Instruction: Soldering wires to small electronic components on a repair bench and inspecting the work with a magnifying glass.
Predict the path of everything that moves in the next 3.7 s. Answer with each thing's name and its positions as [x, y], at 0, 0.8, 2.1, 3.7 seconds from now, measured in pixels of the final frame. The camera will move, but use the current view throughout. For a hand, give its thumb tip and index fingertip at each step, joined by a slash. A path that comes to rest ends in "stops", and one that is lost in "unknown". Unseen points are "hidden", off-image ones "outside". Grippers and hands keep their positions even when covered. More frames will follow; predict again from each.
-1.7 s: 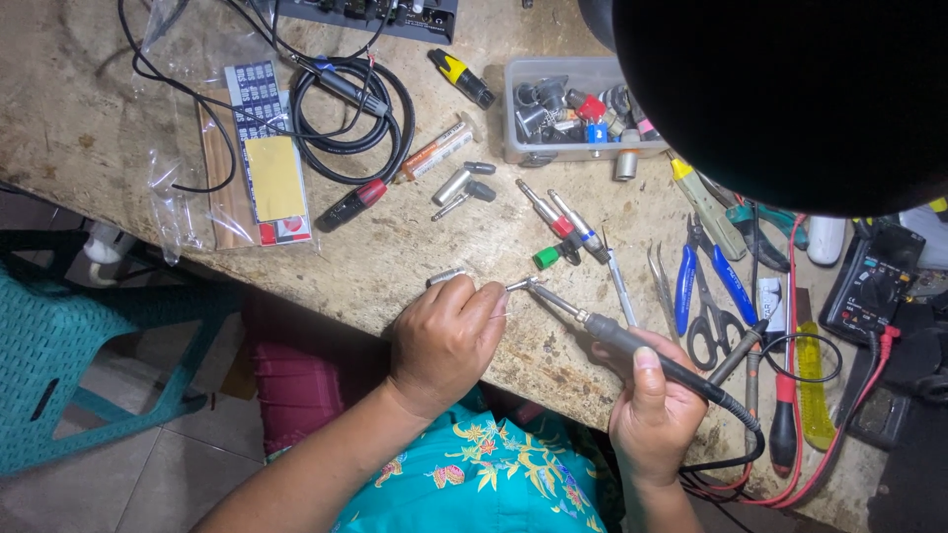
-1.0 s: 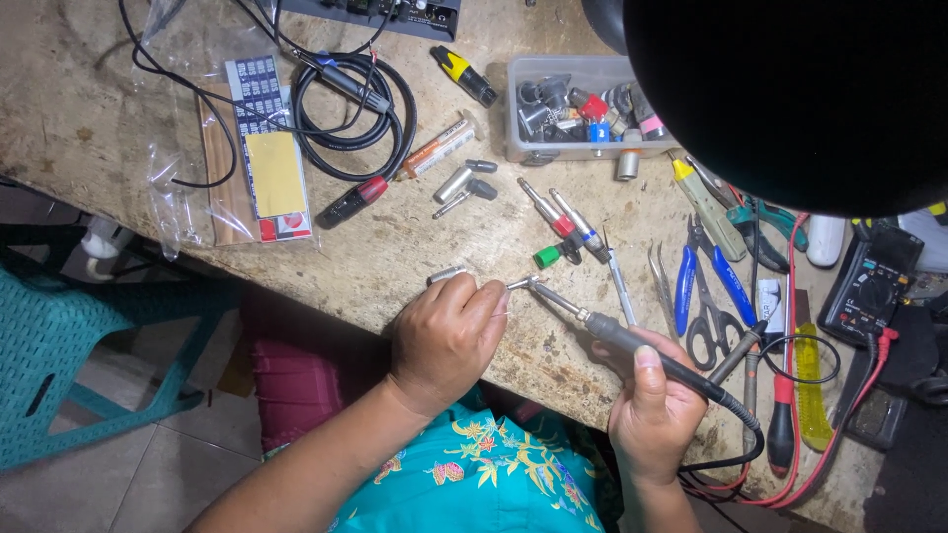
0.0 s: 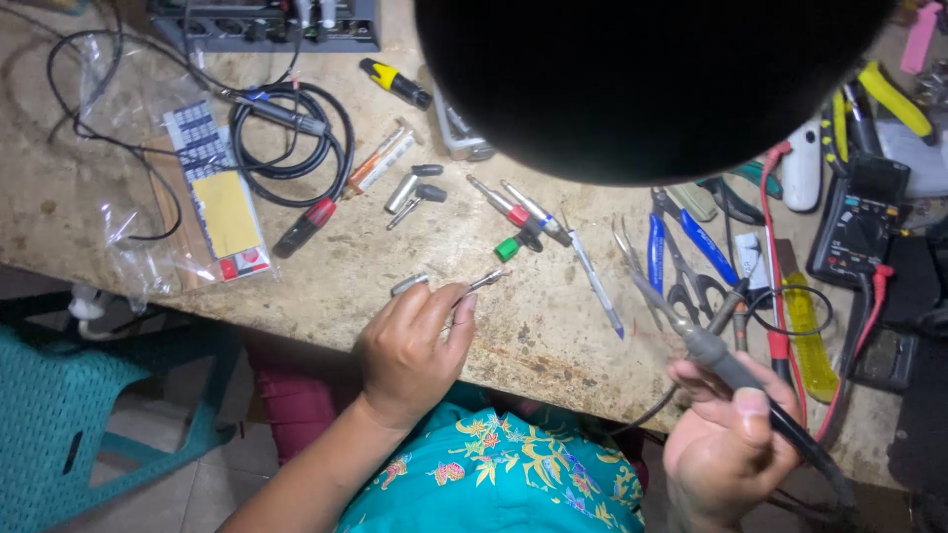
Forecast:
soldering iron: [714, 357] outside hidden hidden
white magnifying glass: hidden [607, 111] [873, 143] [519, 339]
left hand: [468, 298]/[466, 289] [431, 309]/[450, 304] [464, 299]/[455, 282] [464, 300]/[466, 289]
right hand: [751, 398]/[736, 359] outside [885, 177]/[881, 176] [527, 374]/[562, 342]

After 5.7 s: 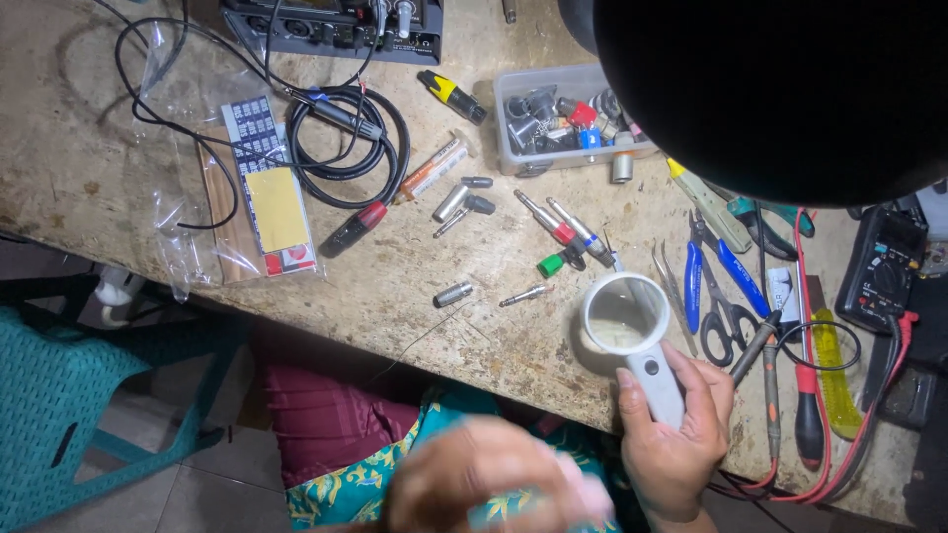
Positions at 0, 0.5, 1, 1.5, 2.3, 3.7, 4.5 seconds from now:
white magnifying glass: [637, 341] [723, 275] [718, 264] stops
left hand: [548, 443]/[560, 430] [479, 322]/[478, 312] [480, 305]/[476, 294] [477, 307]/[476, 298] [488, 313]/[488, 306] [484, 296]/[484, 296] [497, 300]/[477, 308]
right hand: [625, 375]/[670, 346] [708, 305]/[746, 284] [705, 294]/[735, 280] [556, 311]/[570, 286] [551, 321]/[556, 315] stops

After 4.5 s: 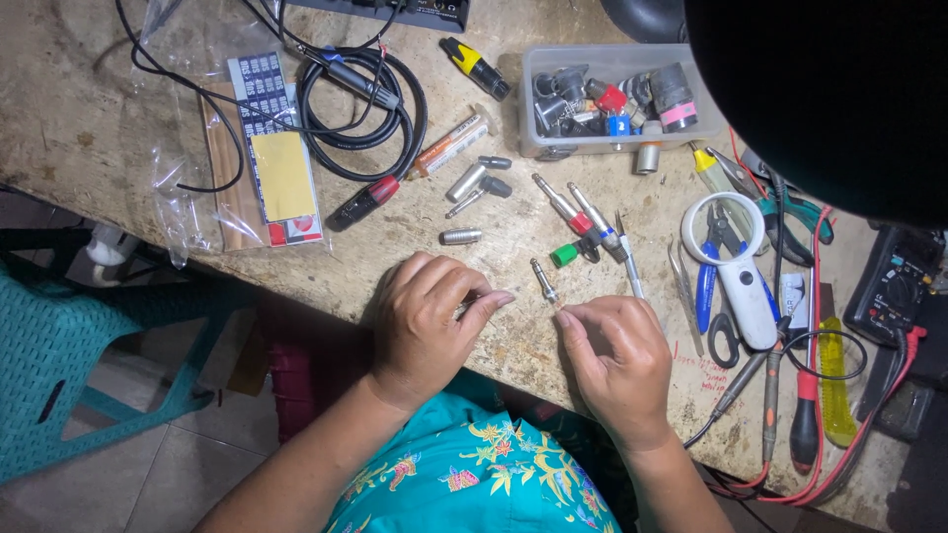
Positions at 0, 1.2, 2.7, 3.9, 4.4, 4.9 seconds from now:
white magnifying glass: [736, 266] [730, 265] [709, 197] stops
black multimeter probe: [739, 383] hidden [758, 365] [480, 350] [483, 349] [495, 355]
red multimeter probe: [772, 395] hidden hidden [795, 398] [794, 406] [794, 428]
left hand: [506, 288]/[486, 296] [460, 297]/[462, 273] outside [527, 331]/[519, 313] [528, 326]/[520, 311] [536, 328]/[531, 317]
right hand: [558, 313]/[567, 309] [728, 304]/[768, 276] [701, 365]/[752, 346] [784, 409]/[768, 381] [791, 411]/[807, 395] [790, 461]/[807, 441]

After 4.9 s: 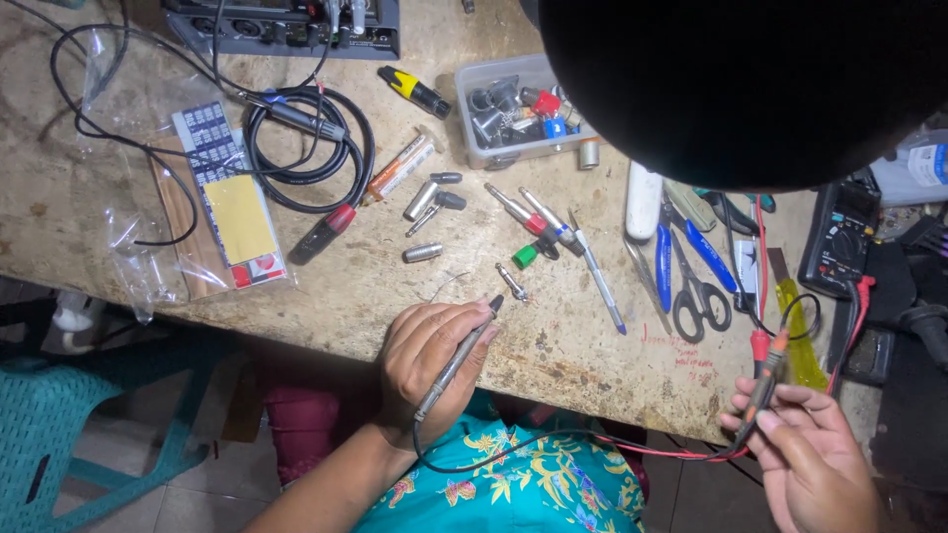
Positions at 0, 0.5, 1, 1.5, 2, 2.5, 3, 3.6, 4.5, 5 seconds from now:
black multimeter probe: [458, 358] [453, 366] [453, 409] [463, 495] outside outside outside hidden hidden hidden
red multimeter probe: [763, 388] [721, 352] hidden hidden hidden hidden hidden [814, 510] hidden hidden
red and black screwdriver: [760, 348] [760, 348] [760, 348] [772, 363] [767, 416] [779, 420] [787, 409] [781, 403] stops
left hand: [495, 327]/[489, 316] [494, 338]/[483, 325] [491, 376]/[482, 359] [497, 471]/[488, 459] outside/[435, 519] outside outside [592, 497]/[657, 498] [751, 326]/[756, 298] [696, 305]/[715, 296]
right hand: [766, 420]/[778, 398] [799, 390]/[803, 365] [748, 485]/[743, 484] [788, 429]/[794, 419] [779, 484]/[791, 482] [784, 494]/[792, 485] [733, 462]/[726, 475] outside outside unknown

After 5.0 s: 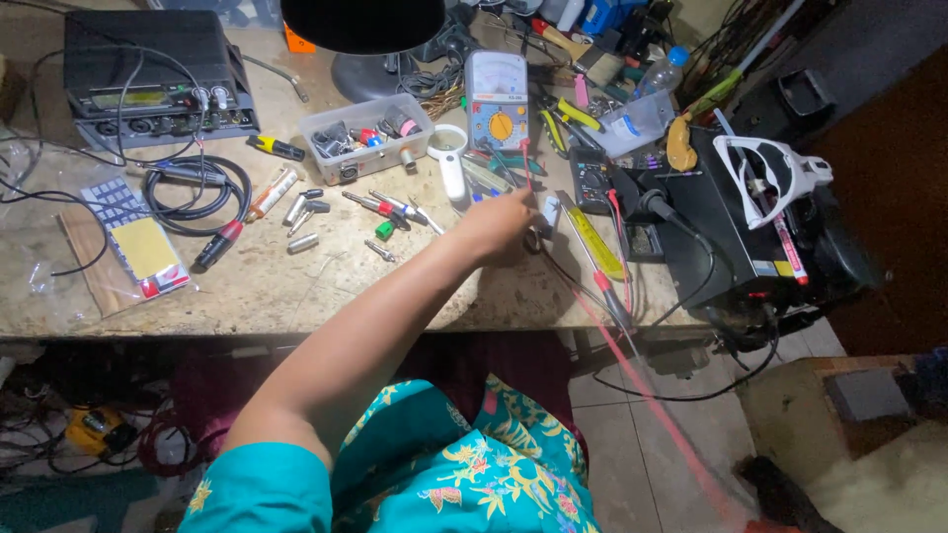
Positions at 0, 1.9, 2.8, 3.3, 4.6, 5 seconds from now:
black multimeter probe: hidden hidden [482, 241] [453, 249] stops
red multimeter probe: hidden [705, 256] [318, 284] [333, 277] [339, 264] [344, 263]
left hand: [517, 235]/[529, 227] [491, 156]/[474, 152] [351, 266]/[336, 249] [352, 257]/[348, 244] [356, 247]/[351, 233] [358, 247]/[354, 232]

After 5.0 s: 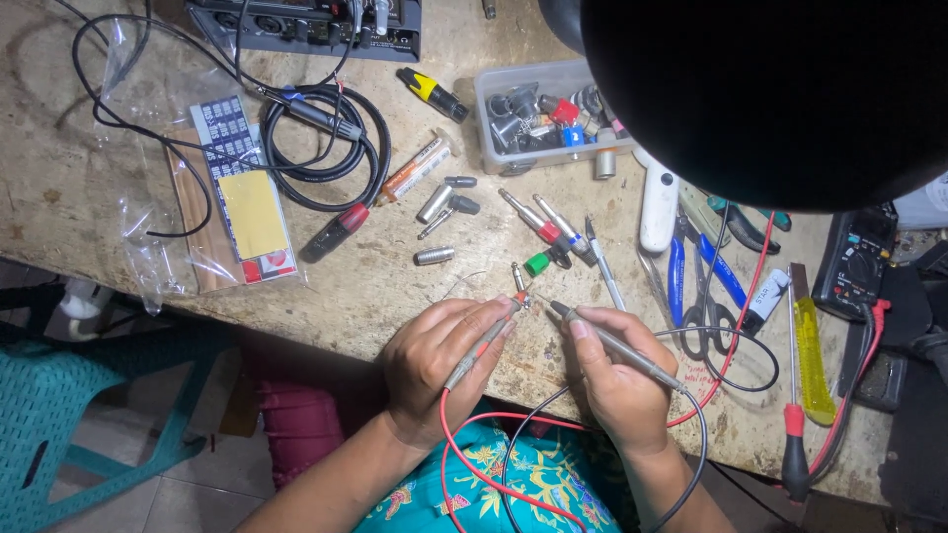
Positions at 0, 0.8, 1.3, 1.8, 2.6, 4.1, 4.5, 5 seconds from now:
bare metal audio jack plug: [520, 284] [531, 280] [533, 280] [516, 296] [532, 280] [502, 305] stops
black multimeter probe: [616, 343] [614, 342] [614, 339] [627, 351] [611, 357] [608, 358] [592, 372] [596, 370]
red multimeter probe: [483, 343] [479, 341] [482, 349] [492, 341] [475, 358] [461, 342] [432, 340] [441, 343]
left hand: [507, 320]/[509, 303] [503, 324]/[507, 307] [509, 328]/[505, 317] [514, 321]/[512, 306] [502, 332]/[498, 328] [494, 327]/[488, 307] [468, 334]/[466, 315] [474, 334]/[474, 318]
right hand: [578, 329]/[581, 314] [576, 329]/[581, 309] [574, 324]/[579, 302] [587, 334]/[591, 318] [571, 335]/[579, 317] [567, 340]/[575, 313] [547, 355]/[551, 338] [551, 351]/[557, 334]

